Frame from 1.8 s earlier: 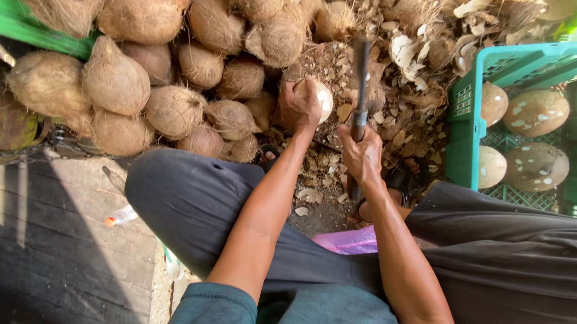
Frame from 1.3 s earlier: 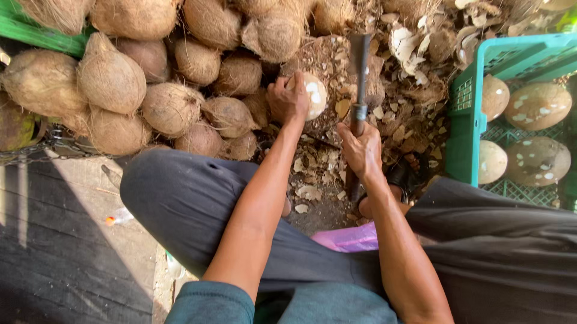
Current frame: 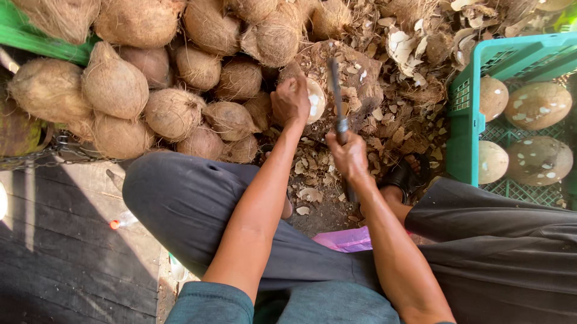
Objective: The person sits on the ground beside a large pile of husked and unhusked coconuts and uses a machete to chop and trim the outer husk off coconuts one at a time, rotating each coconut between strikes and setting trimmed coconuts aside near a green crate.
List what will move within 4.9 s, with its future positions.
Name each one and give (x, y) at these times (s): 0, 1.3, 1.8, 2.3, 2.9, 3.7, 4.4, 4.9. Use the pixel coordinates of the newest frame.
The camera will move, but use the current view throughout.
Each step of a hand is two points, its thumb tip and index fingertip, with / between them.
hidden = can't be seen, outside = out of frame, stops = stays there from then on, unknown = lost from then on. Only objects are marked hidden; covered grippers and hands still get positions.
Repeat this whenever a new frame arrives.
machete with wooden handle: (342, 123) (339, 127) (369, 102) (346, 120) (349, 125) (357, 108) (346, 122) (348, 123)
left hand: (300, 75)/(296, 85) (311, 77)/(304, 79) (310, 74)/(303, 80) (306, 70)/(304, 89) (311, 77)/(305, 72) (316, 115)/(309, 77) (317, 78)/(311, 72) (312, 71)/(311, 70)
right hand: (330, 135)/(340, 147) (327, 143)/(335, 151) (351, 120)/(355, 124) (335, 127)/(345, 141) (339, 145)/(344, 151) (338, 126)/(346, 136) (337, 136)/(344, 149) (339, 134)/(344, 147)

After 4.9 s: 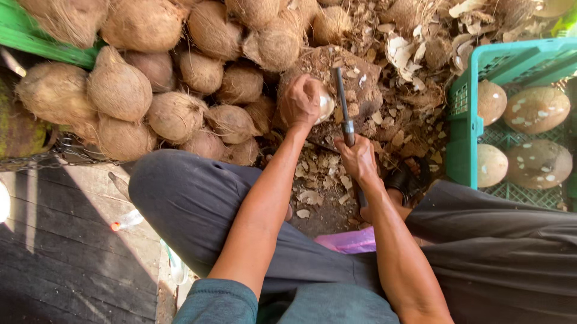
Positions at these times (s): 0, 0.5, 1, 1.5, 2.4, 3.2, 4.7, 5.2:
machete with wooden handle: (348, 126) (351, 126) (348, 127) (344, 129) (336, 119) (337, 123) (336, 136) (429, 103)
pale shelled coconut: (316, 101) (315, 100) (315, 99) (314, 101) (302, 105) (521, 136) (509, 137) (509, 137)
left hand: (313, 75)/(312, 75) (308, 79)/(310, 76) (308, 77)/(312, 79) (313, 82)/(311, 80) (315, 98)/(294, 81) (523, 150)/(509, 109) unknown
right hand: (339, 138)/(345, 150) (345, 142)/(349, 151) (345, 139)/(344, 146) (338, 141)/(346, 154) (328, 137)/(337, 147) (326, 139)/(334, 146) (331, 147)/(340, 158) (399, 116)/(401, 128)

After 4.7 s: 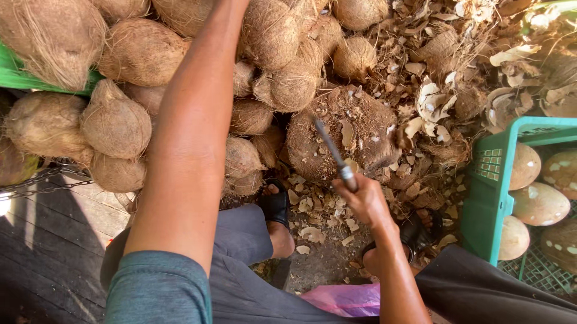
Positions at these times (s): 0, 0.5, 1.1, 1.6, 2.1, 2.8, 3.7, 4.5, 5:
machete with wooden handle: (345, 172) (448, 158) (445, 178) (401, 183) (487, 276) (375, 197) (368, 193) (410, 169) (348, 202)
brown hairy coconut: hidden hidden (327, 50) (320, 114) (340, 125) (339, 132) (331, 131) (319, 129) (318, 132)
right hand: (339, 184)/(347, 196) (415, 161)/(416, 174) (419, 160)/(422, 172) (382, 155)/(389, 164) (428, 173)/(436, 173) (361, 180)/(367, 193) (357, 182)/(363, 191) (388, 154)/(393, 163) (358, 152)/(357, 118)

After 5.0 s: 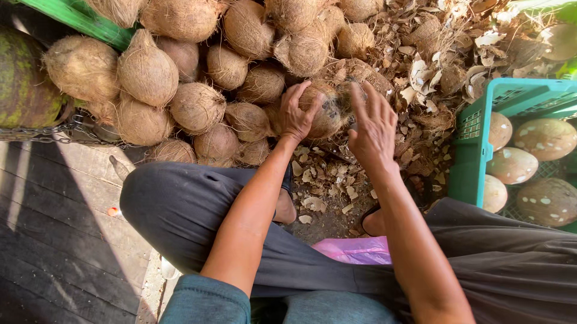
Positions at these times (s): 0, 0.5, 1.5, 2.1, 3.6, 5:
machete with wooden handle: (346, 94) (346, 94) (346, 94) (360, 125) (373, 138) (356, 132)
left hand: (320, 96)/(307, 81) (342, 105)/(332, 84) (328, 83)/(298, 82) (324, 80)/(302, 87) (323, 68)/(322, 86) (314, 76)/(310, 87)
right hand: (358, 125)/(359, 89) (344, 122)/(358, 128) unknown

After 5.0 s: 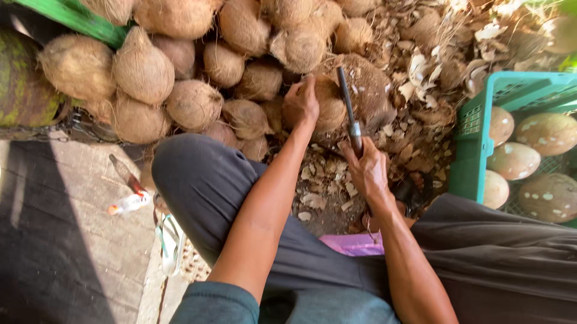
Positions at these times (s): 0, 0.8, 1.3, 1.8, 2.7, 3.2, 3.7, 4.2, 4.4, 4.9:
machete with wooden handle: (354, 129) (362, 132) (363, 126) (374, 123) (355, 131) (373, 136) (366, 133) (387, 117) (369, 130) (364, 123)
left hand: (312, 74)/(309, 85) (313, 76)/(311, 87) (308, 76)/(308, 83) (311, 75)/(313, 86) (318, 74)/(317, 84) (323, 75)/(321, 80) (322, 78)/(320, 85) (312, 75)/(315, 86) (315, 72)/(318, 86) (319, 74)/(322, 88)
right hand: (346, 143)/(354, 153) (349, 139)/(356, 150) (352, 139)/(360, 152) (352, 139)/(361, 155) (351, 142)/(356, 152) (364, 145)/(374, 159) (356, 146)/(360, 157) (366, 134)/(370, 147) (354, 139)/(359, 153) (352, 140)/(359, 153)

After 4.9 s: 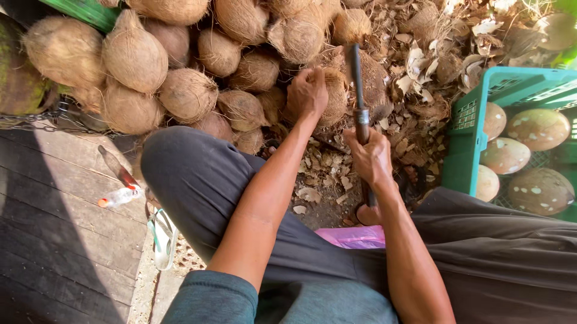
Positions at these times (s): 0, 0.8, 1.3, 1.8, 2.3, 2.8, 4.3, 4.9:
machete with wooden handle: (362, 116) (373, 115) (362, 121) (355, 125) (359, 126) (371, 117) (364, 123) (375, 110)
left hand: (316, 66)/(320, 80) (329, 76)/(303, 77) (321, 66)/(313, 69) (322, 65)/(316, 70) (317, 63)/(307, 69) (309, 59)/(315, 77) (329, 66)/(318, 75) (309, 66)/(311, 84)
right hand: (350, 133)/(356, 146) (357, 130)/(362, 144) (350, 134)/(356, 149) (346, 139)/(348, 148) (345, 141)/(353, 150) (352, 127)/(358, 141) (356, 127)/(359, 142) (361, 127)/(366, 133)

